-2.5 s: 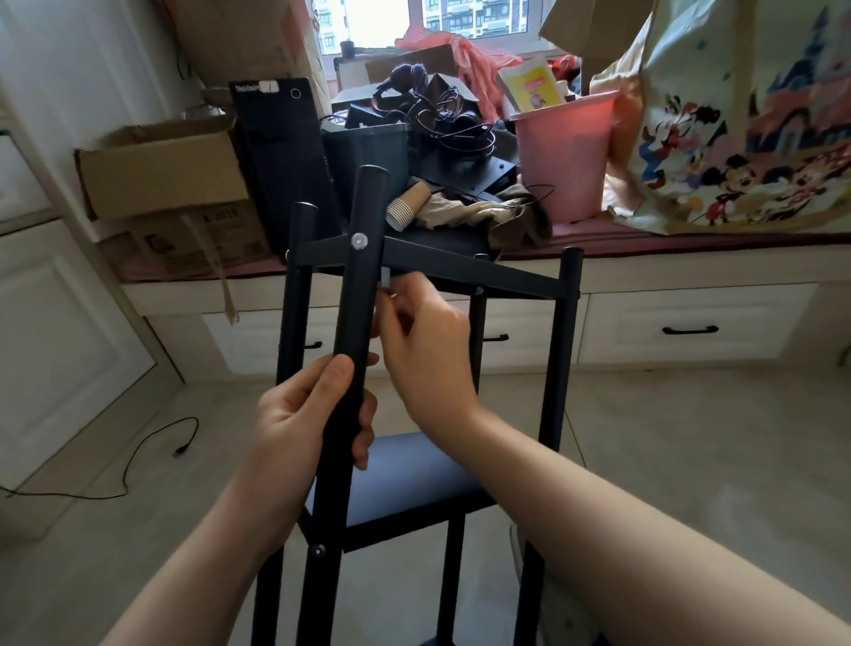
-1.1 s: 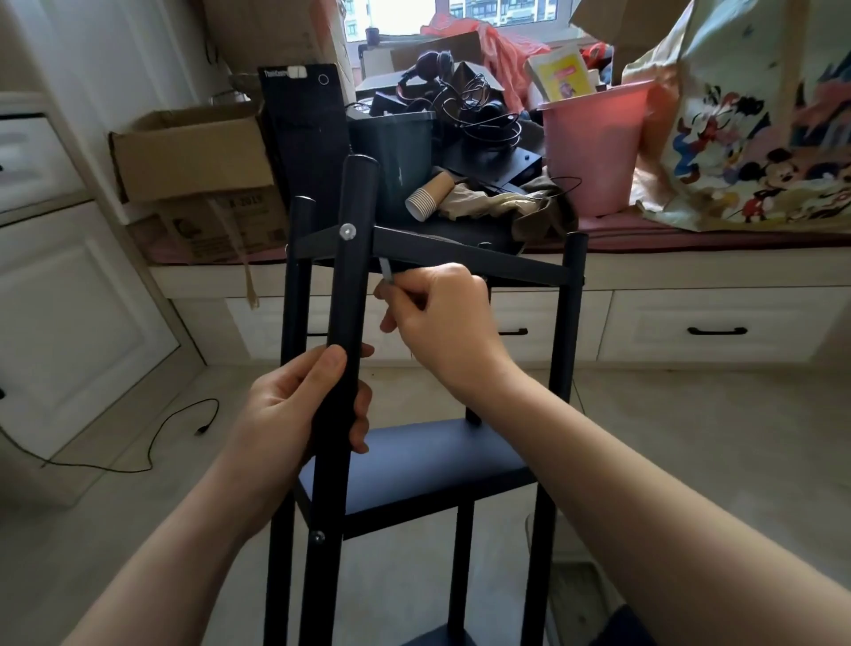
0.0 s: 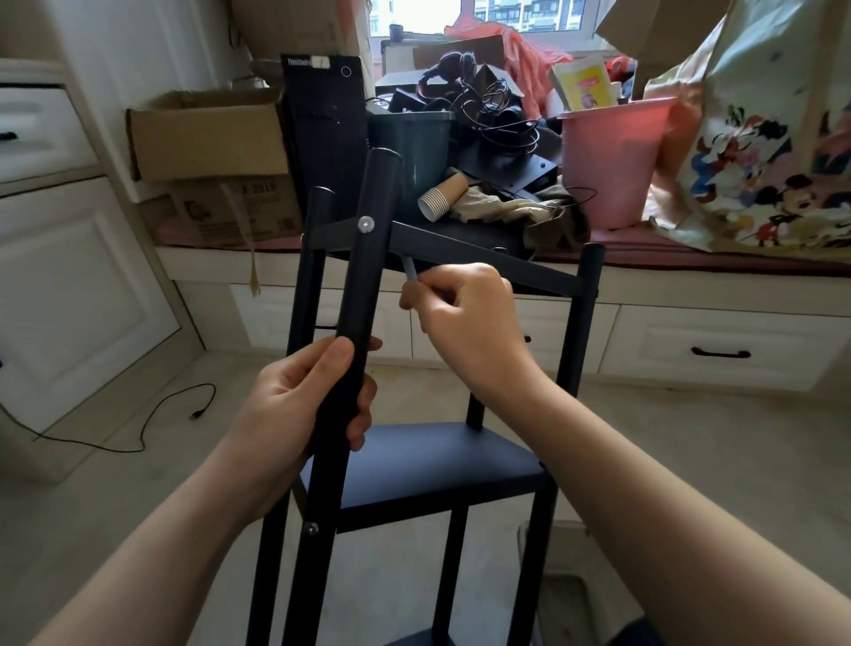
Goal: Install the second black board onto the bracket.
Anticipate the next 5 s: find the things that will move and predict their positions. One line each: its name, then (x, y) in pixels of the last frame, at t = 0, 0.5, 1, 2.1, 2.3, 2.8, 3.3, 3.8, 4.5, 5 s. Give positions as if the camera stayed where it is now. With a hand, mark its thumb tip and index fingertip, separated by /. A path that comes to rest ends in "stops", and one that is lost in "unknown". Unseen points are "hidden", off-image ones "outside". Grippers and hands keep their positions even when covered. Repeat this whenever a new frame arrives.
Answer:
black three-tier shelf rack: (419, 469) (410, 471) (406, 471) (390, 472) (377, 465) (368, 481) (370, 498) (345, 489) (448, 530) (462, 531)
small silver wrench: (411, 272) (403, 268) (402, 266) (492, 345) (508, 359) (473, 369) (455, 368) (420, 334) (478, 273) (456, 300)
left hand: (349, 342)/(382, 347) (353, 343)/(390, 349) (359, 333)/(392, 348) (314, 345)/(315, 356) (265, 338)/(267, 341) (239, 358)/(243, 356) (363, 404)/(335, 340) (464, 429)/(461, 437) (432, 390)/(459, 395) (430, 386)/(466, 384)
right hand: (415, 286)/(405, 308) (398, 275)/(385, 289) (392, 275)/(376, 294) (531, 386)/(525, 396) (506, 380)/(496, 394) (466, 390)/(458, 405) (451, 393)/(442, 409) (415, 363)/(403, 373) (467, 302)/(451, 323) (456, 321)/(446, 345)

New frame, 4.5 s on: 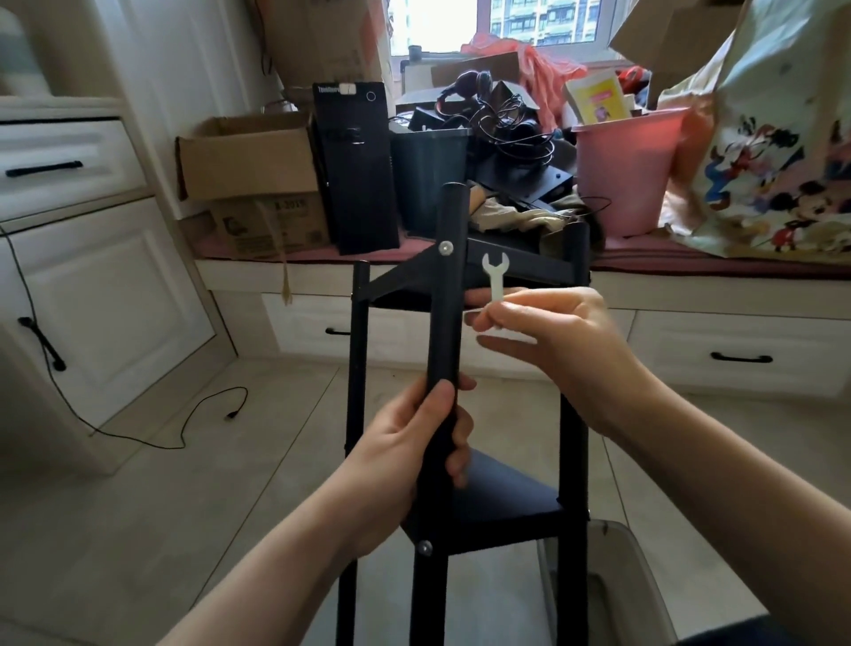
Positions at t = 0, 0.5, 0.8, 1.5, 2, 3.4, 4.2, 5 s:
black three-tier shelf rack: (472, 499) (484, 501) (478, 494) (479, 491) (482, 491) (481, 491) (481, 489) (498, 497)
small silver wrench: (496, 282) (476, 305) (469, 293) (463, 289) (467, 289) (465, 291) (467, 298) hidden
left hand: (457, 381)/(480, 387) (456, 378)/(486, 379) (443, 376)/(472, 379) (436, 369)/(469, 377) (437, 368)/(471, 378) (437, 370)/(468, 384) (441, 358)/(471, 385) (460, 378)/(488, 393)
right hand: (487, 307)/(473, 325) (476, 324)/(468, 345) (471, 305)/(466, 331) (469, 307)/(461, 329) (474, 299)/(473, 322) (472, 300)/(471, 323) (470, 315)/(463, 336) (459, 309)/(457, 335)

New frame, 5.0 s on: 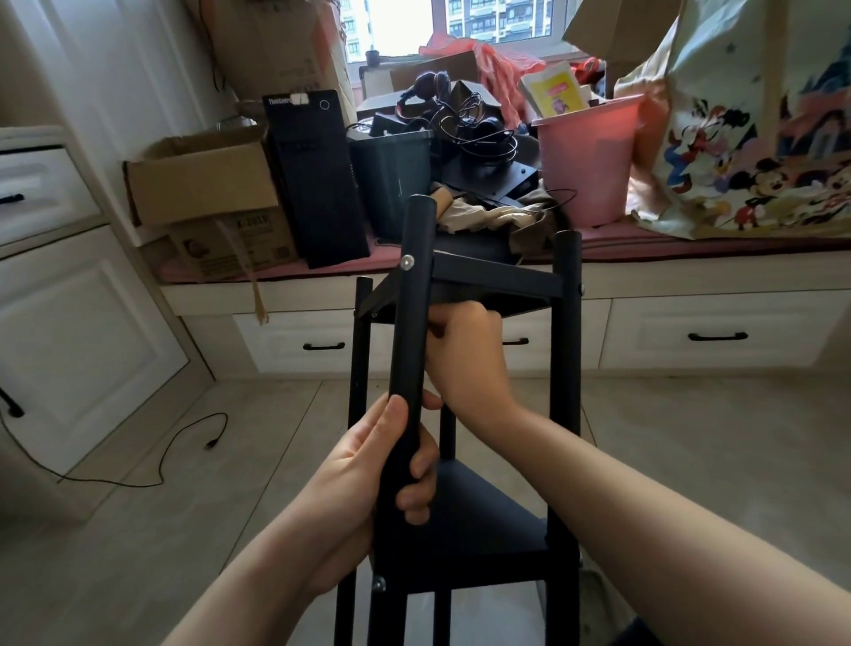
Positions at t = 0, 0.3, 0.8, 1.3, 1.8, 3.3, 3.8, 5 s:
black three-tier shelf rack: (459, 523) (453, 527) (449, 535) (447, 533) (450, 536) (452, 551) (439, 549) (450, 493)
small silver wrench: hidden hidden (426, 302) (418, 304) hidden hidden (435, 308) (507, 304)
left hand: (409, 399)/(444, 409) (401, 398)/(437, 412) (396, 404)/(434, 418) (394, 406)/(431, 420) (393, 409)/(430, 424) (404, 424)/(435, 437) (389, 417)/(426, 426) (389, 408)/(399, 366)
right hand: (416, 320)/(416, 347) (422, 316)/(416, 348) (433, 314)/(428, 339) (411, 314)/(400, 334) (401, 317)/(395, 340) (408, 305)/(406, 330) (428, 325)/(418, 345) (509, 314)/(494, 324)

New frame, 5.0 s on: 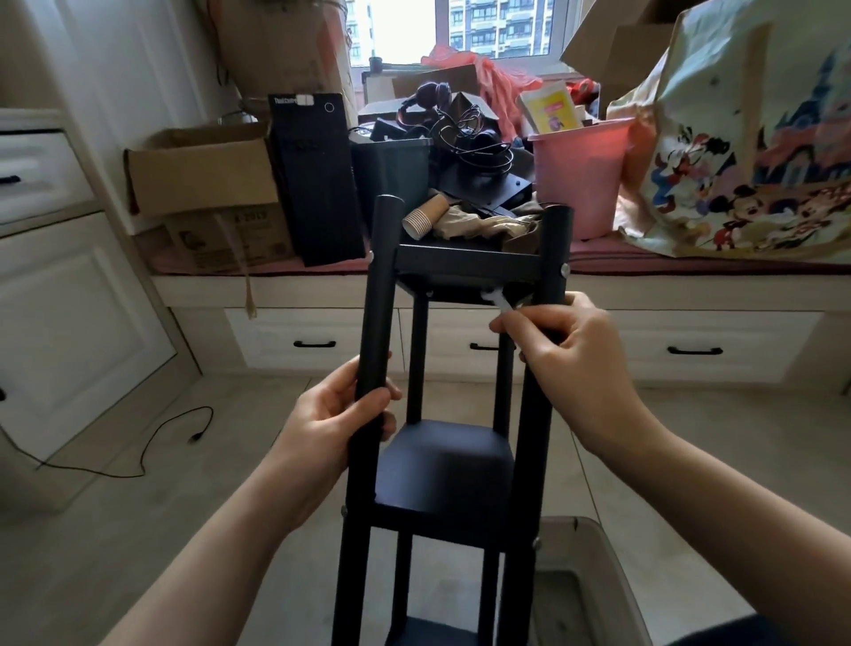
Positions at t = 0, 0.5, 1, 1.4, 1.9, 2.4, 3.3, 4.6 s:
black three-tier shelf rack: (443, 477) (437, 474) (439, 471) (431, 472) (424, 469) (439, 474) (451, 484) (444, 488)
small silver wrench: (503, 304) (497, 293) (480, 297) (422, 316) (451, 305) (451, 311) (445, 291) hidden
left hand: (388, 396)/(399, 358) (355, 379)/(352, 330) (493, 398)/(490, 391) (436, 380)/(438, 397) (420, 364)/(430, 373) (425, 369)/(431, 369) (433, 376)/(440, 404) (423, 383)/(431, 410)
right hand: (504, 314)/(490, 322) (505, 308)/(491, 320) (491, 311)/(474, 323) (442, 331)/(423, 341) (462, 319)/(441, 332) (454, 328)/(440, 333) (443, 298)/(436, 322) (421, 305)/(418, 335)

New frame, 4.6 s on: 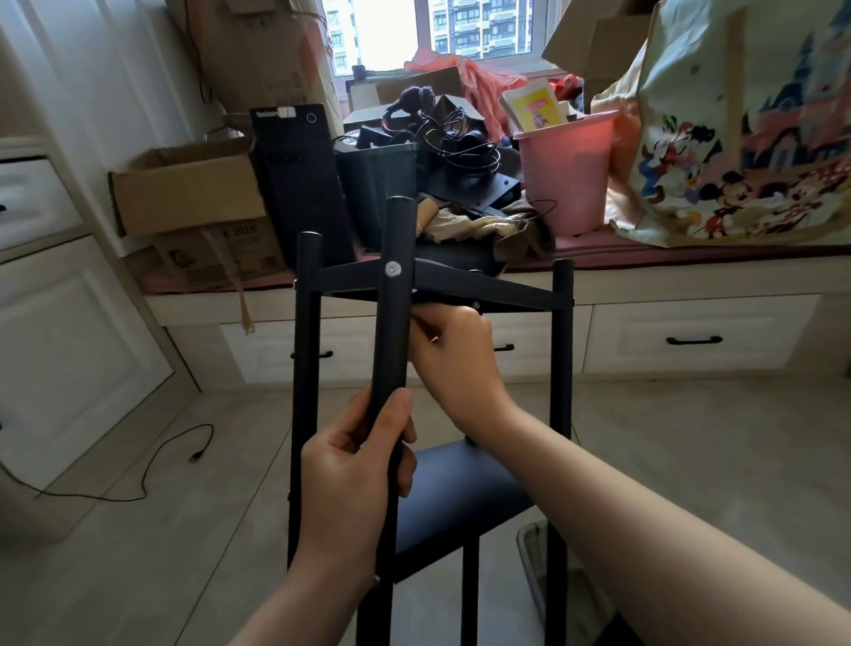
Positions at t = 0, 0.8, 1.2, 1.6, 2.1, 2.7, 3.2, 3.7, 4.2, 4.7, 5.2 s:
small silver wrench: hidden (433, 301) hidden hidden hidden (420, 309) (436, 302) (431, 303) (426, 305) (421, 307) (515, 349)
left hand: (406, 395)/(417, 423) (414, 397)/(425, 414) (421, 400)/(431, 417) (416, 399)/(430, 416) (424, 401)/(437, 420) (409, 402)/(423, 412) (418, 399)/(429, 416) (421, 402)/(434, 413) (420, 402)/(430, 421) (407, 402)/(422, 412) (398, 404)/(413, 386)
right hand: (404, 314)/(403, 344) (439, 312)/(420, 324) (426, 305)/(423, 342) (421, 311)/(414, 346) (412, 302)/(401, 324) (417, 318)/(415, 352) (441, 310)/(428, 331) (425, 311)/(417, 342) (410, 311)/(397, 322) (413, 321)/(407, 346) (514, 357)/(509, 377)

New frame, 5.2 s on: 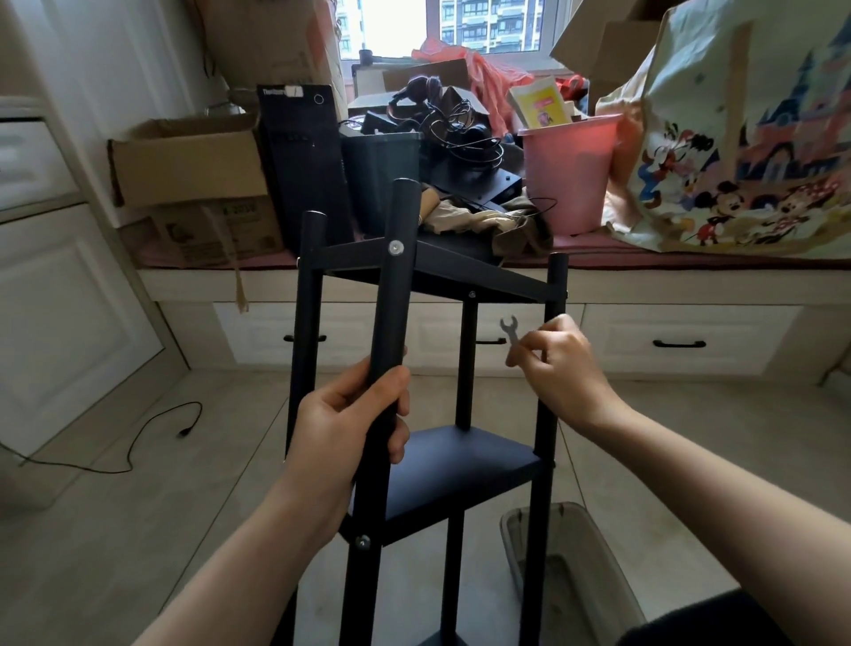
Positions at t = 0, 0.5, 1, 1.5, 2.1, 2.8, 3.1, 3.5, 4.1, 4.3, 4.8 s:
black three-tier shelf rack: (432, 477) (427, 478) (416, 467) (384, 461) (361, 481) (376, 492) (368, 487) (412, 489) (449, 508) (454, 507) (483, 496)
small silver wrench: (513, 337) (550, 347) (542, 339) (498, 345) (459, 347) (480, 318) (457, 314) (459, 280) (459, 294) (475, 300) (473, 293)
left hand: (405, 376)/(418, 362) (391, 378)/(402, 346) (356, 377)/(361, 340) (285, 388)/(284, 359) (244, 416)/(242, 392) (423, 419)/(412, 379) (480, 414)/(474, 403) (460, 388)/(468, 384) (428, 367)/(447, 385) (425, 366)/(438, 391) (447, 372)/(450, 399)
right hand: (512, 344)/(506, 363) (543, 362)/(530, 370) (534, 353)/(521, 362) (502, 355)/(486, 372) (459, 360)/(454, 383) (479, 332)/(470, 354) (457, 332)/(446, 348) (455, 304)/(446, 318) (456, 315)/(445, 330) (472, 318)/(461, 338) (474, 307)/(460, 327)

